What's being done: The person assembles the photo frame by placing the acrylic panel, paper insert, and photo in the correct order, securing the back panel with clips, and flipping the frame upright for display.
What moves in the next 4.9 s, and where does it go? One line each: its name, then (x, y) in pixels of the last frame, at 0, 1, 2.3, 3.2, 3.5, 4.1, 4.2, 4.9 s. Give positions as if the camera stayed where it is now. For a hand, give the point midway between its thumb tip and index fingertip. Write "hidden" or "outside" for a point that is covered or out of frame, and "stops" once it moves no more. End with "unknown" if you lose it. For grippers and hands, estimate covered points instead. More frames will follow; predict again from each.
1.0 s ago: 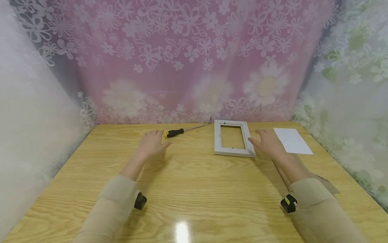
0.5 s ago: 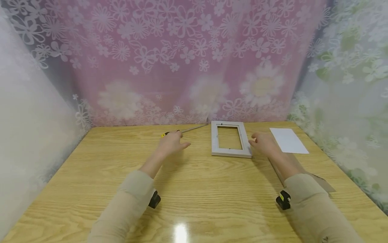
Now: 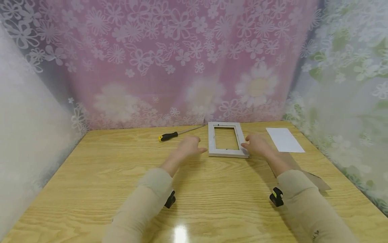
white photo frame: (227, 139) (227, 139) (219, 144) (209, 151) (206, 153) (199, 159) stops
left hand: (208, 145) (221, 155) (211, 160) (202, 166) (196, 170) (191, 180) (191, 181) (191, 184)
right hand: (248, 142) (247, 149) (241, 156) (232, 161) (229, 163) (223, 169) (223, 169) (223, 172)

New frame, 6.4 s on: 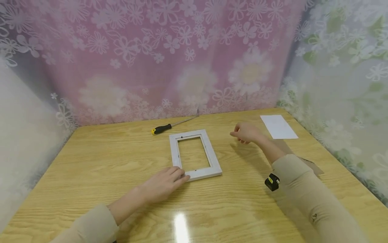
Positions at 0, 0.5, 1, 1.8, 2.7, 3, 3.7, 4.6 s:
clear acrylic panel: hidden hidden hidden (259, 131) (260, 128) (257, 125) (244, 128) (211, 140)
right hand: (237, 135) (254, 133) (254, 132) (259, 134) (265, 131) (267, 128) (256, 130) (223, 150)

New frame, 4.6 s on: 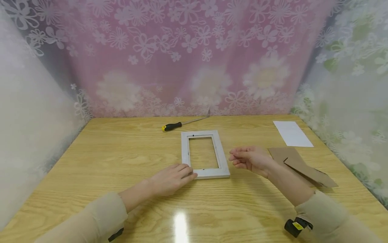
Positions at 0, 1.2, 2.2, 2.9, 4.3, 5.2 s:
clear acrylic panel: (223, 142) (206, 152) stops
right hand: (234, 154) (226, 168) (224, 166) (223, 168) (222, 168) (220, 163)

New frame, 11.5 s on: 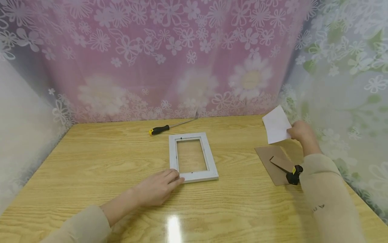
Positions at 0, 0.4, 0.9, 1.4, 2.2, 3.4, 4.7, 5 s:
white paper sheet: hidden (271, 124) (260, 119) (248, 123) (225, 139) (219, 144) (196, 146) (192, 149)

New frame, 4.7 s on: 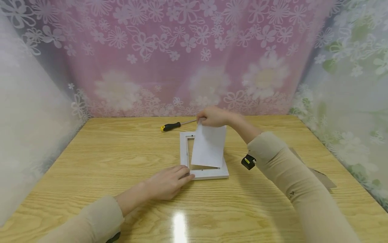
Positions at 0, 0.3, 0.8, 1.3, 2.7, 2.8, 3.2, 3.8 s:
white paper sheet: (209, 144) (204, 147) (203, 150) stops
right hand: (203, 123) (197, 125) (195, 130) (195, 133) (197, 135) (197, 135) (199, 135) (199, 138)

